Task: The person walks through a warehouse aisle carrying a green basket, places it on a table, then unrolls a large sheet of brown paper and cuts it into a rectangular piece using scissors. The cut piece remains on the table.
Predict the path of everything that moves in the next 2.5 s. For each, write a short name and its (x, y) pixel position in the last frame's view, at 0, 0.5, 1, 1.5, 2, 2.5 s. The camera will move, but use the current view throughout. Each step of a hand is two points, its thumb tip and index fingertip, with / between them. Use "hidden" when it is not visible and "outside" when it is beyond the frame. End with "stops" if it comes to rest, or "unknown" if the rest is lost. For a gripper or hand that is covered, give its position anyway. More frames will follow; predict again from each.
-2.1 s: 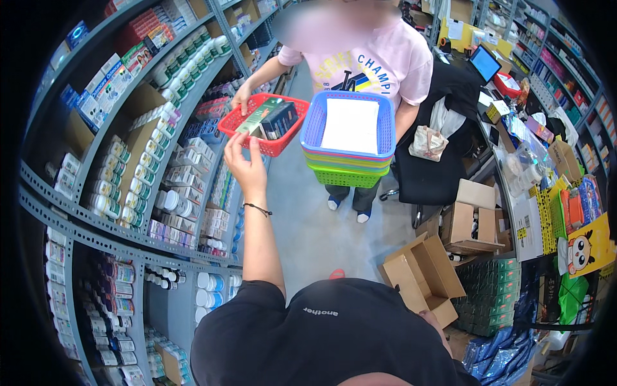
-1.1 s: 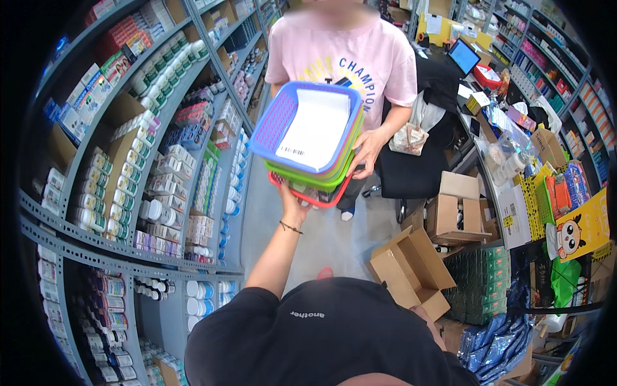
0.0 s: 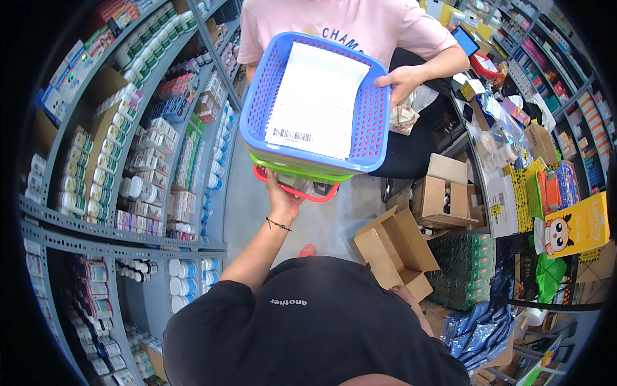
red basket with boxed goods: (297, 183) (293, 190) (290, 248) (325, 265) (332, 305) hidden
green basket with pill bottle and paper slip: (301, 170) (285, 153) (278, 189) (423, 257) (392, 325) outside
left hand: (267, 170)/(283, 165) (267, 175)/(281, 167) (263, 209)/(273, 199) (302, 198)/(316, 197) (373, 231)/(379, 245) unknown
right hand: (389, 289)/(392, 289) (384, 221)/(382, 220) (362, 167)/(366, 147) (394, 230)/(397, 225) (365, 328)/(374, 326) (307, 370)/(322, 372)

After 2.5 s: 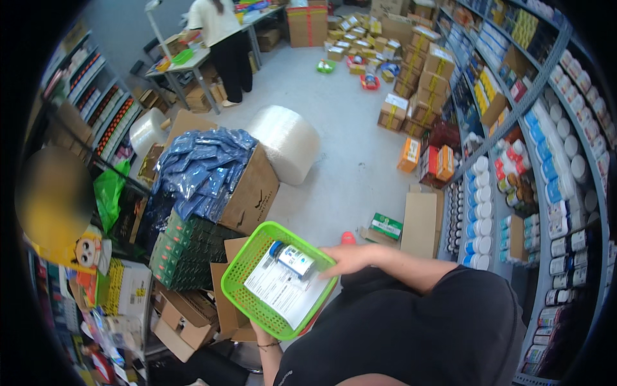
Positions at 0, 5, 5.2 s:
green basket with two mouthwash bottles: (326, 67) (343, 6) (336, 4)
right hand: (321, 278)/(312, 261) (356, 17)/(356, 18) (348, 13)/(348, 14)

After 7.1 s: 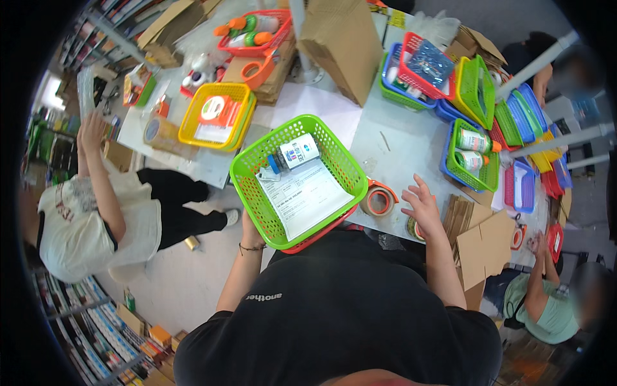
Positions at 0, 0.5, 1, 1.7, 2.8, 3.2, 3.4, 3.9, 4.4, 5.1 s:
red basket with boxed goods: (320, 234) (316, 218) (319, 204) (398, 3) (379, 20) stops
green basket with pill bottle and paper slip: (299, 181) (316, 159) (342, 143) outside (374, 7) stops
bubble wrap piece: (393, 265) (393, 265) (393, 265) (393, 265) (393, 265) (393, 265) (393, 265) (369, 227) (356, 207) (341, 229)
left hand: (248, 198)/(266, 189) (264, 157)/(286, 154) (287, 137)/(312, 140) (329, 160)/(328, 138) (325, 159)/(325, 136) (322, 149)/(324, 131) (320, 160)/(326, 144) (311, 249)/(322, 245) (336, 218)/(341, 211) (323, 236)/(322, 225)
right hand: (409, 189)/(421, 176) (454, 172)/(460, 179) (372, 191)/(374, 179) (423, 15)/(431, 10) (375, 70)/(369, 63) (389, 307)/(409, 303) (391, 298)/(410, 296) (382, 323)/(389, 326) (411, 321)/(415, 327) (394, 308)/(396, 322)

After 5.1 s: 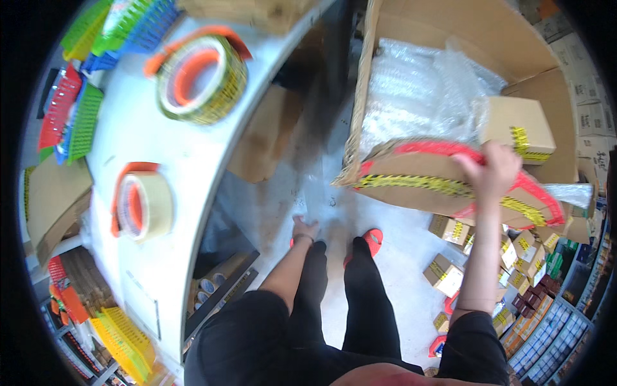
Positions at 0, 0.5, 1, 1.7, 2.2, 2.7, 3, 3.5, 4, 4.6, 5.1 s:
bubble wrap piece: (307, 198) hidden (473, 70) hidden hidden hidden hidden hidden hidden hidden hidden
orange dispenser with clear tape: (141, 203) (141, 203) (141, 203) (141, 203) (141, 157) (114, 144) stops
right hand: (452, 156)/(485, 164) (449, 242)/(459, 219) (457, 224)/(463, 191) (324, 173)/(322, 129) (173, 167)/(150, 172) (147, 171)/(122, 170) (157, 219)/(142, 230) (138, 247)/(123, 258) (131, 238)/(115, 231) (125, 226)/(112, 202) (124, 223)/(110, 203)

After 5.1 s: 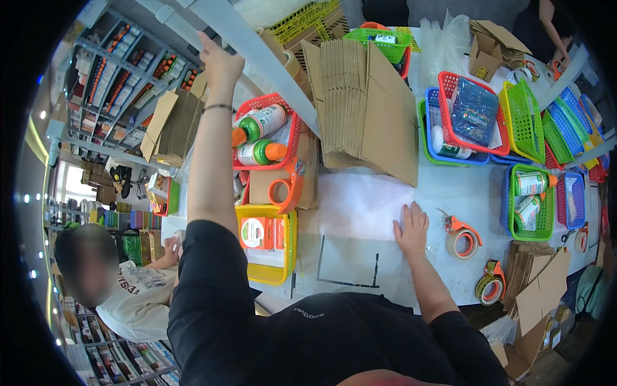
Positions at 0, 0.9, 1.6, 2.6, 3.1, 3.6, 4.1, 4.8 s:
black computer mouse: hidden (399, 227) (396, 248) (354, 151) hidden hidden hidden hidden
roll of brown paper: (270, 46) (270, 46) (270, 46) (270, 46) (267, 46) (201, 41) (180, 254) (301, 373)
left hand: (245, 50)/(202, 36) (402, 235)/(367, 198) (396, 237)/(389, 231) (364, 162)/(353, 152) (279, 40)/(248, 39) (161, 23)/(139, 35) (109, 324)/(99, 302) outside/(235, 377)
right hand: (397, 223)/(407, 206) (394, 249)/(401, 229) (407, 271)/(400, 250) (410, 269)/(421, 233) (407, 269)/(417, 235) (404, 268)/(412, 233) (406, 261)/(407, 235) (416, 273)/(410, 249)

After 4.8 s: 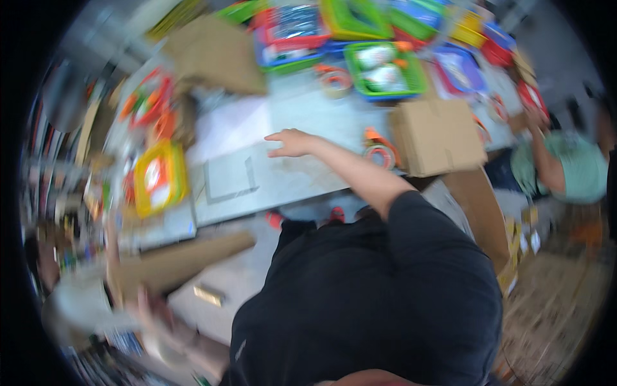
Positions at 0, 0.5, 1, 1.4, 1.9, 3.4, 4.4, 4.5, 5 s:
roll of brown paper: (181, 264) (271, 159) (275, 166) (280, 160) (263, 178) (276, 165) (274, 160) stops
black-handled scissors: (473, 100) (473, 100) (473, 100) (473, 100) (473, 100) (473, 100) (486, 128) (495, 139) (253, 211)
left hand: (134, 280)/(124, 269) (210, 154)/(214, 154) (281, 193)/(263, 182) (306, 203)/(299, 188) (242, 202)/(223, 201) (233, 178)/(209, 167) (245, 172)/(231, 154) (257, 169)/(243, 154) (227, 220)/(236, 220)
right hand: (279, 156)/(269, 140) (267, 176)/(271, 165) (280, 172)/(286, 160) (308, 162)/(313, 152) (305, 168)/(306, 165) (353, 135)/(351, 125) (488, 125)/(491, 129) (492, 136)/(494, 136) (278, 237)/(275, 231)

